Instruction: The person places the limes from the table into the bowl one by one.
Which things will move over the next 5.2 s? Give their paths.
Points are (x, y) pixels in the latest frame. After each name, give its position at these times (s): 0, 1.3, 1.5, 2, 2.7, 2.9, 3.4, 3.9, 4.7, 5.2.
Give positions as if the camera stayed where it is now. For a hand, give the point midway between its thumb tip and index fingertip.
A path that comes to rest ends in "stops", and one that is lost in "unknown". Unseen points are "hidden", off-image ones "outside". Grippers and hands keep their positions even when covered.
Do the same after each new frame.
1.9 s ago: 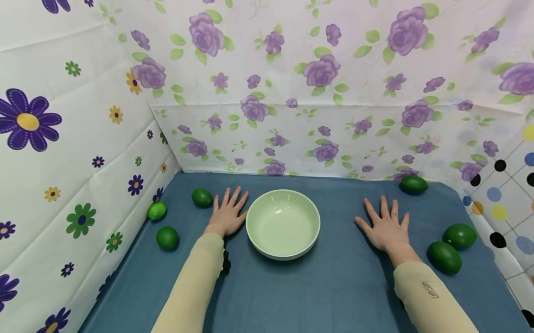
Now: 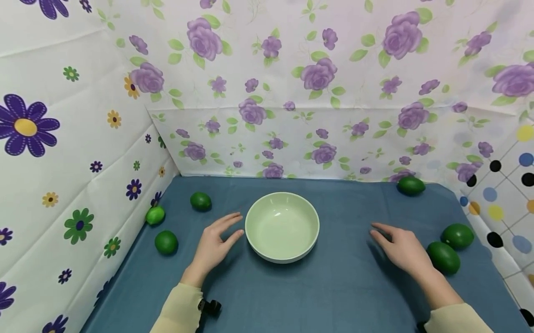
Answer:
left hand: (241, 223) (254, 243) stops
right hand: (363, 225) (396, 235) (401, 236) (420, 235) (437, 234) (439, 238) (435, 244) (434, 247) (433, 251) (431, 252)

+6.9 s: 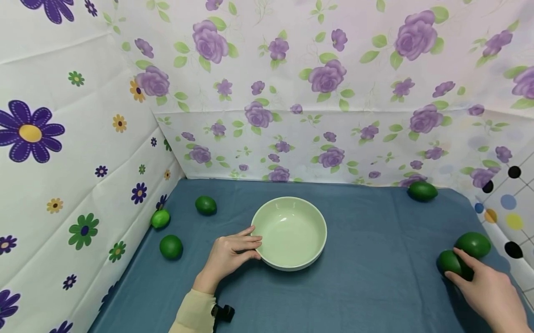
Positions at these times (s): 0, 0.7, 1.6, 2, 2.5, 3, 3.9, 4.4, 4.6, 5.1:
dark green lime: (454, 265) (450, 262) (439, 255) (431, 252) (421, 246) (411, 241) (399, 237) (390, 235) (387, 234) (381, 234)
right hand: (445, 262) (441, 257) (427, 249) (419, 245) (409, 239) (398, 234) (386, 231) (378, 231) (375, 230) (370, 230)

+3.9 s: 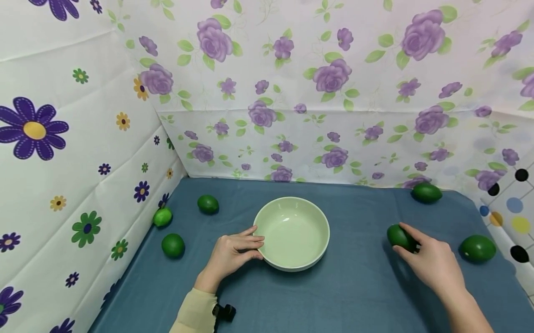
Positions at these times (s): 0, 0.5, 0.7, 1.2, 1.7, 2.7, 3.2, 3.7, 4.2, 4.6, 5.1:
dark green lime: (402, 239) (393, 237) (391, 236) (385, 236) (381, 237) (375, 235) (372, 234) (368, 233) (366, 233) (365, 233) (362, 231)
right hand: (390, 233) (381, 232) (379, 232) (374, 231) (371, 232) (363, 230) (361, 230) (358, 229) (355, 229) (355, 229) (351, 227)

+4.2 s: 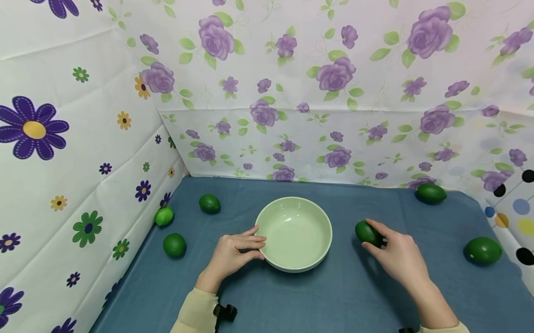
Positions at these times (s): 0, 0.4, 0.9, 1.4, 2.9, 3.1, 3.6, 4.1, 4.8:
dark green lime: (369, 234) (368, 234) (365, 232) (358, 228) (325, 226) (324, 226) (314, 226) (308, 227) (304, 226)
right hand: (358, 230) (358, 230) (354, 228) (348, 224) (316, 226) (315, 226) (305, 226) (298, 227) (295, 227)

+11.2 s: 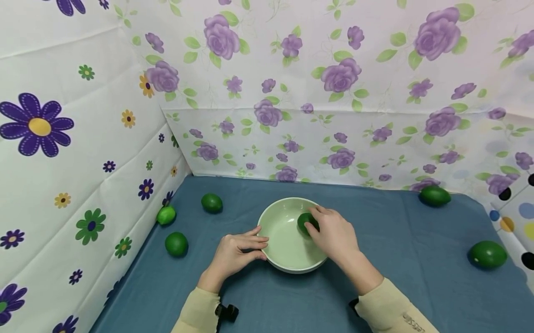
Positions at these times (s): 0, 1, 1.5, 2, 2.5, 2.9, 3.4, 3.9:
right hand: (303, 216) (313, 216) (320, 216) (329, 215) (342, 214) (353, 214) (363, 214) (379, 215)

